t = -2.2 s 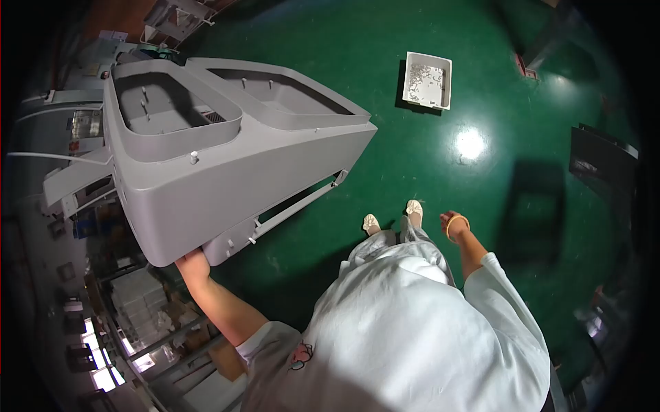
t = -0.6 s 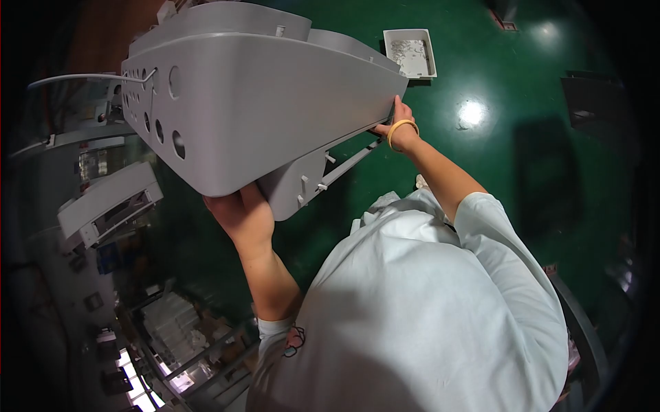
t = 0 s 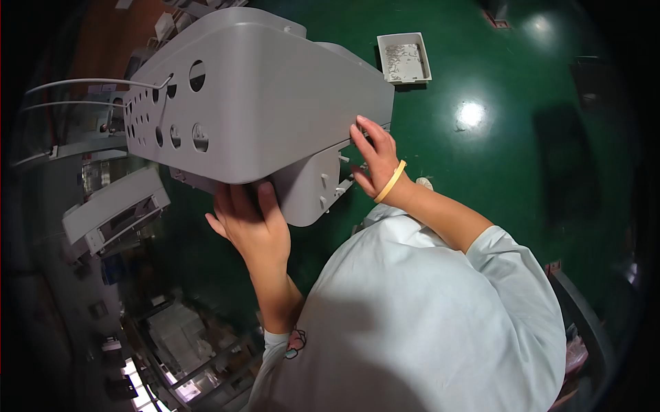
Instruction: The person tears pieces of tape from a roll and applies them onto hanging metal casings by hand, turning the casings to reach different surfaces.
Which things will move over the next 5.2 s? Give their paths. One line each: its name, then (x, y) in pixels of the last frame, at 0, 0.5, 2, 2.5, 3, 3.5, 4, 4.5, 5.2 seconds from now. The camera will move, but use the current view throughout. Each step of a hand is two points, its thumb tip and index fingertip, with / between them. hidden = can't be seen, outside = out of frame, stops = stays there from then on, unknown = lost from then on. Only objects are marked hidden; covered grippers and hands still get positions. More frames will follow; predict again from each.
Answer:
gray metal casing: (258, 113) (262, 103) (223, 48) (249, 38) (332, 7) outside outside outside (501, 33)
thin yellow tape roll: (391, 181) (458, 197) (526, 220) (618, 238) (594, 239) (513, 296) (467, 409) outside outside
left hand: (265, 184)/(240, 168) (226, 212)/(204, 194) (113, 105)/(113, 87) (141, 42)/(147, 28) (161, 20)/outside outside unknown
right hand: (358, 166)/(351, 128) (422, 159)/(397, 137) unknown

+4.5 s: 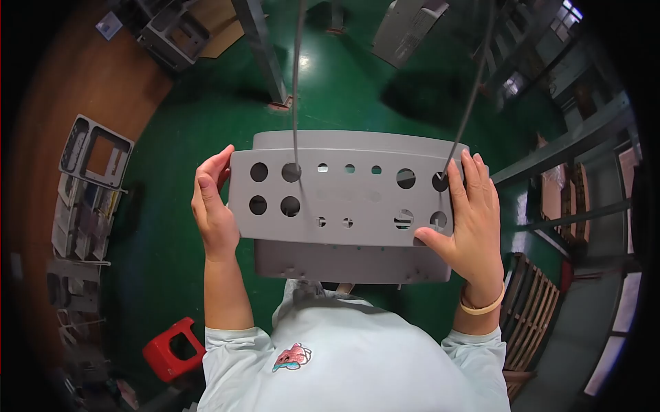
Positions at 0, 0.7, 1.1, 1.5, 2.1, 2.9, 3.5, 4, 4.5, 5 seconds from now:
gray metal casing: (349, 204) (345, 150) (345, 154) (350, 153) (366, 137) (368, 135) (383, 107) (390, 97) (379, 97) (381, 104)
thin yellow tape roll: (482, 303) (395, 245) (352, 229) (355, 214) (388, 186) (396, 174) (437, 133) (444, 107) (409, 87) (412, 86)
left hand: (195, 169)/(227, 146) (249, 134)/(237, 124) (225, 142)/(216, 136) (241, 129)/(232, 122) (254, 102)/(252, 109) (266, 100)/(264, 106) (300, 84)/(295, 88) (318, 71)/(312, 52) (299, 57)/(301, 42) (304, 64)/(305, 58)
right hand: (416, 227)/(452, 159) (387, 167)/(444, 130) (377, 150)/(430, 132) (379, 142)/(430, 127) (397, 130)/(440, 111) (407, 123)/(437, 103) (428, 94)/(450, 76) (433, 73)/(458, 63) (408, 61)/(444, 59) (412, 65)/(450, 62)

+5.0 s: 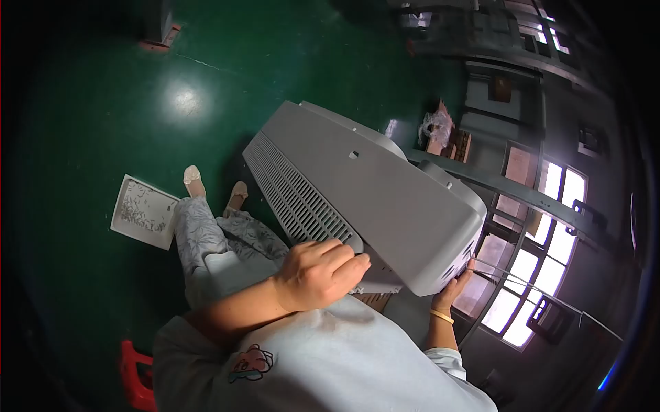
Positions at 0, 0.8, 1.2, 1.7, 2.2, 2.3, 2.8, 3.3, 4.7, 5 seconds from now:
gray metal casing: (371, 198) (384, 217) hidden hidden hidden hidden hidden hidden (397, 91) (399, 90)
thin yellow tape roll: (442, 315) (465, 291) hidden hidden hidden hidden hidden hidden (488, 177) (492, 172)
left hand: (359, 264)/(365, 256) (414, 172)/(413, 170) (418, 151)/(418, 151) (423, 126)/(419, 125) (429, 113)/(424, 114) (416, 92)/(422, 93) (515, 215)/(523, 138) (245, 191)/(248, 186) (416, 175)/(408, 170) (438, 173)/(435, 162)
right hand: (455, 278)/(475, 257) (479, 247)/(489, 227) unknown

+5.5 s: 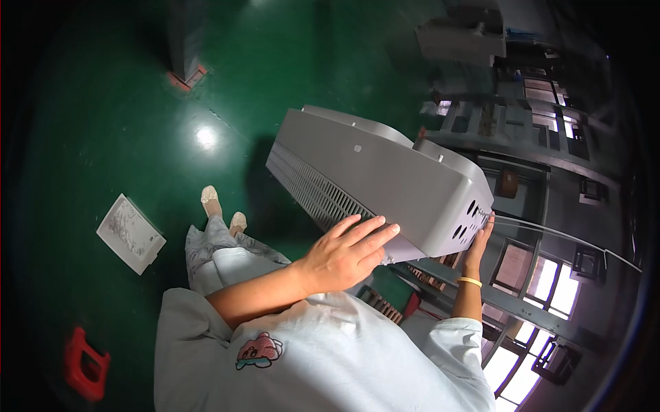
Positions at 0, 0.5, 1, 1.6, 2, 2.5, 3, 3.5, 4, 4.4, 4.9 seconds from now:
gray metal casing: (384, 183) (387, 171) (419, 177) stops
thin yellow tape roll: (470, 281) (361, 306) (390, 247) (401, 258) (399, 258) (386, 254) (369, 248) (360, 245) (392, 234) (393, 226) (394, 229)
left hand: (374, 258)/(379, 250) (372, 242)/(387, 229) (364, 269)/(372, 251) (385, 273)/(388, 270) (379, 273)/(390, 263) (370, 267)/(373, 262) (353, 262)/(359, 257) (354, 238)/(357, 234) (382, 246)/(383, 247) (387, 235)/(395, 235) (383, 237)/(398, 224)
right hand: (482, 227)/(491, 211) (338, 303)/(331, 299) (396, 193)/(380, 198) (375, 224)/(366, 240) (368, 225)/(361, 240) (361, 220)/(355, 232) (346, 216)/(340, 231) (345, 210)/(340, 219) (375, 207)/(369, 216) (378, 213)/(372, 218) (386, 208)/(378, 214)

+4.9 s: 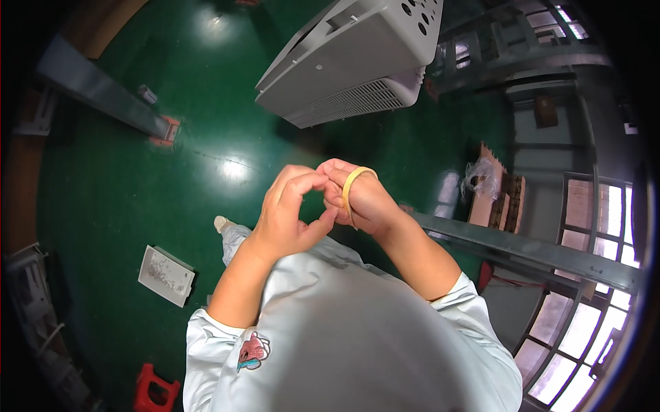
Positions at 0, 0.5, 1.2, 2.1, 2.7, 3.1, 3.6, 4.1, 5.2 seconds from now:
gray metal casing: (356, 62) (356, 62) (357, 30) outside stops
thin yellow tape roll: (356, 191) (349, 177) (413, 61) (405, 94) (394, 184) (350, 181) (366, 172) (344, 183) (371, 372)
small piece of yellow tape: hidden hidden (311, 16) (327, 0) (327, 0) (327, 0) hidden hidden hidden
left hand: (329, 207)/(324, 179) (325, 188)/(323, 185) (328, 40)/(324, 39) (279, 205)/(278, 205) (346, 288)/(343, 285) (392, 309)/(389, 307) unknown
right hand: (329, 163)/(319, 177) (328, 156)/(319, 164) (378, 48)/(400, 26) (377, 94)/(374, 81) (369, 208)/(363, 204) (343, 193)/(344, 192) (357, 179)/(356, 181) (330, 194)/(333, 196) (324, 376)/(314, 390)

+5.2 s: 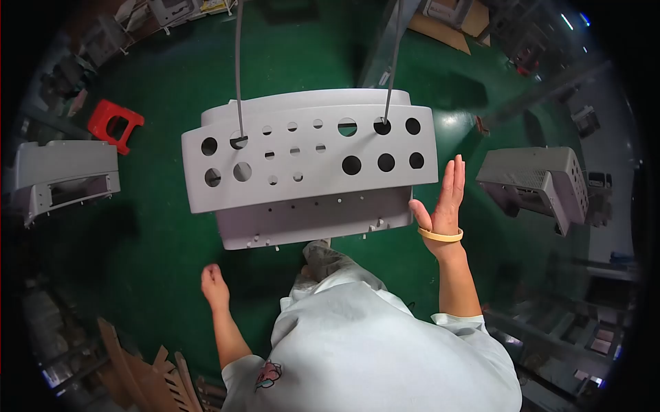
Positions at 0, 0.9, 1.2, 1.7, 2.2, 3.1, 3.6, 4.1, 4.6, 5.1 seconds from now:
gray metal casing: (311, 165) (327, 140) (314, 107) (308, 78) (318, 82) (325, 40) stops
thin yellow tape roll: (440, 236) (435, 189) (392, 186) (368, 218) (389, 294) (387, 273) (301, 72) (312, 78) (296, 110) (293, 160)
left hand: (216, 268)/(216, 265) (202, 123)/(192, 103) (207, 85)/(217, 72) (248, 99)/(253, 80) (260, 107)/(267, 93) (288, 86)/(291, 69) (298, 76)/(296, 63) (292, 73)/(288, 56) (275, 102)/(277, 91) (270, 133)/(274, 113)
right hand: (408, 201)/(449, 161) (375, 175)/(414, 103) (346, 164)/(425, 113) (366, 178)/(454, 176) (411, 246)/(474, 251) (435, 235)/(430, 253) (329, 59)/(332, 67) (328, 67)/(324, 71) (296, 102)/(304, 106) (314, 138)/(316, 139)

